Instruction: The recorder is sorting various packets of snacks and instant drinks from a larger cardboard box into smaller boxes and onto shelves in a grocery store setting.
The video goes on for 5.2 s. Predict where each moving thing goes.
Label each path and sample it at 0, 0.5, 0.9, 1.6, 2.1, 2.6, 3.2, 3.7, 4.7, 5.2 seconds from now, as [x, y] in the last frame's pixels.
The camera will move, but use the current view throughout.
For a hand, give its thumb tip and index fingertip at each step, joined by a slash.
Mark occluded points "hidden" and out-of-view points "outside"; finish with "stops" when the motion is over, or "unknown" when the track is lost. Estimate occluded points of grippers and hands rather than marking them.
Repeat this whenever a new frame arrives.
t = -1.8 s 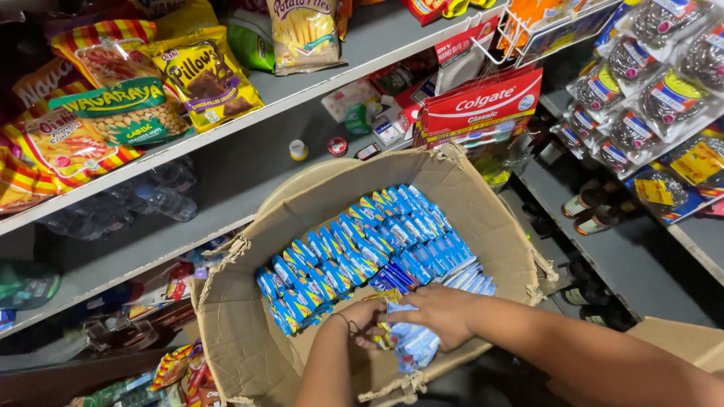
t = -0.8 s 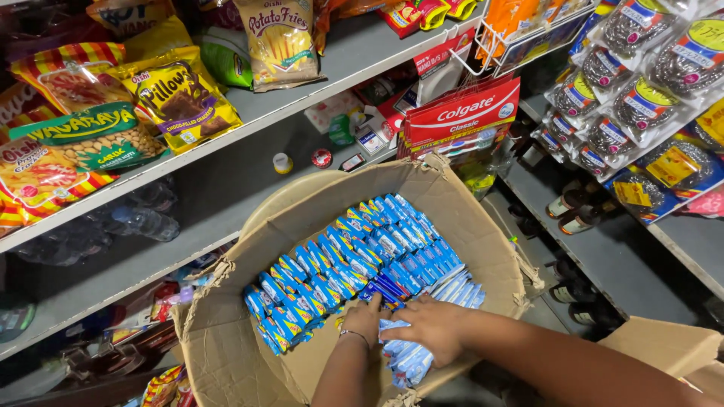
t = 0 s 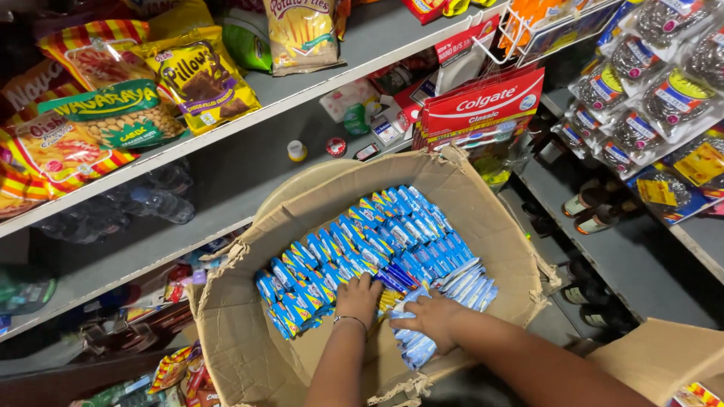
bunch of yellow sachets: [388, 302] [372, 298] [372, 298] [390, 319] [398, 314] [403, 303] stops
bunch of pale blue sachets: [413, 337] [421, 338] [428, 336] [431, 337] [431, 335] [426, 332] [430, 338] [440, 340] stops
left hand: [371, 299]/[376, 288] [397, 304]/[408, 303] [406, 302]/[414, 299] [378, 310]/[382, 301] [381, 315]/[384, 290] [383, 294]/[393, 288] [383, 299]/[363, 303] [377, 294]/[369, 312] outside outside
right hand: [442, 358]/[392, 324] [450, 354]/[398, 327] [452, 350]/[401, 329] [431, 334]/[404, 329] [447, 343]/[403, 327] [446, 345]/[430, 343] [442, 333]/[429, 332] [447, 332]/[437, 327] outside outside

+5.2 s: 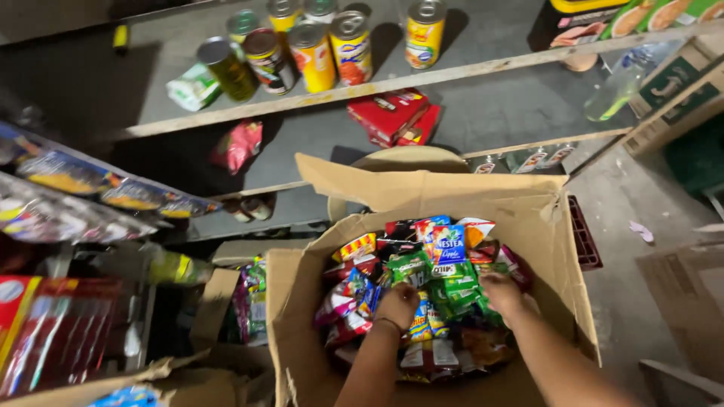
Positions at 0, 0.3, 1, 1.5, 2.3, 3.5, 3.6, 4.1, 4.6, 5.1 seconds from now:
blue Nestea packets: [446, 243] [452, 239] [438, 225] [439, 200] [328, 301] outside outside outside outside outside
left hand: [417, 295]/[413, 290] [441, 277]/[437, 270] [434, 247]/[427, 242] [434, 228]/[426, 221] [328, 290]/[322, 276] outside outside outside outside outside
right hand: [480, 280]/[480, 277] [468, 250]/[472, 244] [444, 242]/[451, 235] [443, 230]/[448, 218] [348, 286]/[343, 264] outside outside outside outside outside

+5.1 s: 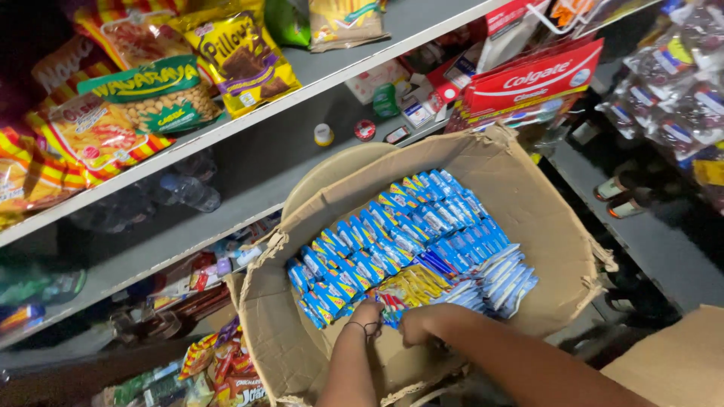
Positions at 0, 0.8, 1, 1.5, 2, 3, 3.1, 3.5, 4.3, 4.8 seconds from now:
left hand: [383, 303]/[385, 303] [672, 347]/[656, 327] outside outside outside outside outside outside outside outside
right hand: [410, 344]/[413, 339] outside outside outside outside outside outside outside outside outside

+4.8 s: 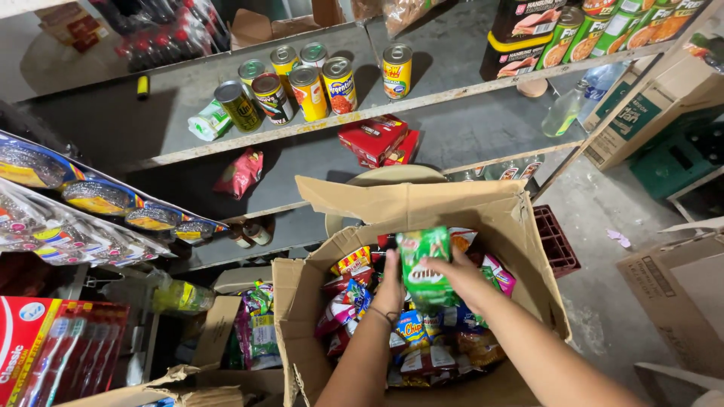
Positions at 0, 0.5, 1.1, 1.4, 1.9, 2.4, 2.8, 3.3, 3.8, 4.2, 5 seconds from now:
strip of green Milo sachets: [427, 266] [431, 248] [438, 230] [436, 236] [415, 270] [421, 265] [434, 238] [426, 255] [368, 257] [207, 339] outside
left hand: [392, 253]/[414, 246] [389, 255]/[412, 254] [416, 281]/[428, 267] [398, 265]/[406, 255] [391, 255]/[418, 254] [393, 250]/[412, 250] [414, 291]/[425, 280] [371, 250]/[400, 250] [333, 261]/[363, 247] [208, 343]/[234, 313] outside
right hand: [424, 263]/[425, 247] [437, 240]/[426, 235] [442, 226]/[440, 212] [447, 230]/[440, 215] [421, 270]/[419, 246] [423, 258]/[412, 258] [445, 227]/[426, 228] [440, 242]/[421, 246] [371, 253]/[374, 230] [216, 332]/[205, 314] outside

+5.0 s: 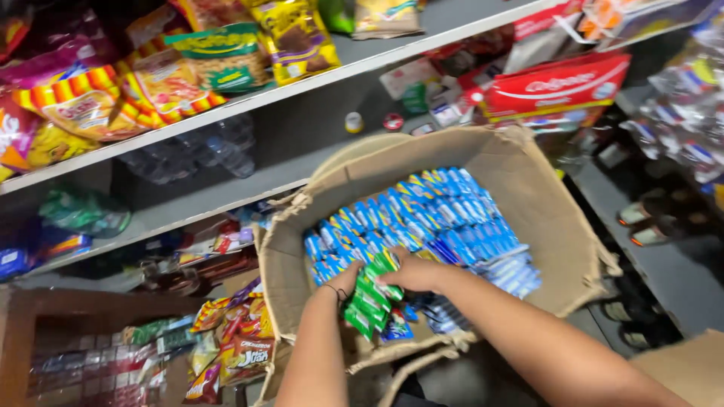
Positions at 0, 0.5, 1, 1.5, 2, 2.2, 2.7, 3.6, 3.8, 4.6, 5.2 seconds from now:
strip of green Milo sachets: [372, 296] [369, 297] [363, 291] [368, 286] [378, 274] [378, 274] [378, 274] hidden hidden hidden hidden
left hand: [364, 263]/[376, 284] [340, 282]/[356, 280] [331, 289]/[345, 290] [342, 279]/[353, 282] [330, 257]/[340, 254] [355, 226]/[351, 219] outside outside outside outside outside
right hand: [379, 282]/[389, 249] [379, 291]/[385, 274] [365, 303]/[371, 292] [355, 318]/[357, 315] [428, 274]/[422, 276] [546, 288]/[530, 290] outside outside outside outside outside

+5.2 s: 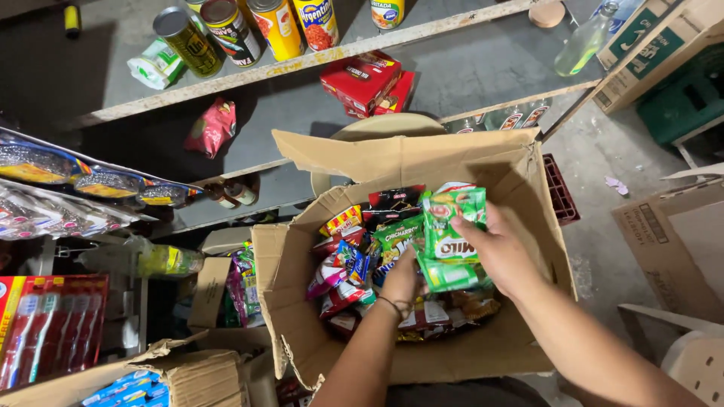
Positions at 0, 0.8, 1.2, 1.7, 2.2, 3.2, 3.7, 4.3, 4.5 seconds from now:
strip of green Milo sachets: [455, 228] [460, 203] [437, 245] [441, 229] [429, 246] [435, 226] [385, 244] outside outside
left hand: [418, 249]/[432, 249] [439, 272]/[441, 257] [411, 244]/[418, 232] [418, 268]/[427, 249] [383, 233]/[412, 222] [394, 235]/[407, 235] [383, 241]/[379, 220] outside/[160, 388] outside
right hand: [454, 222]/[451, 204] [470, 190]/[457, 176] [442, 231]/[442, 221] [443, 222]/[443, 201] [436, 230]/[438, 211] [445, 221]/[448, 190] [390, 239]/[402, 186] [132, 369]/[119, 320] outside

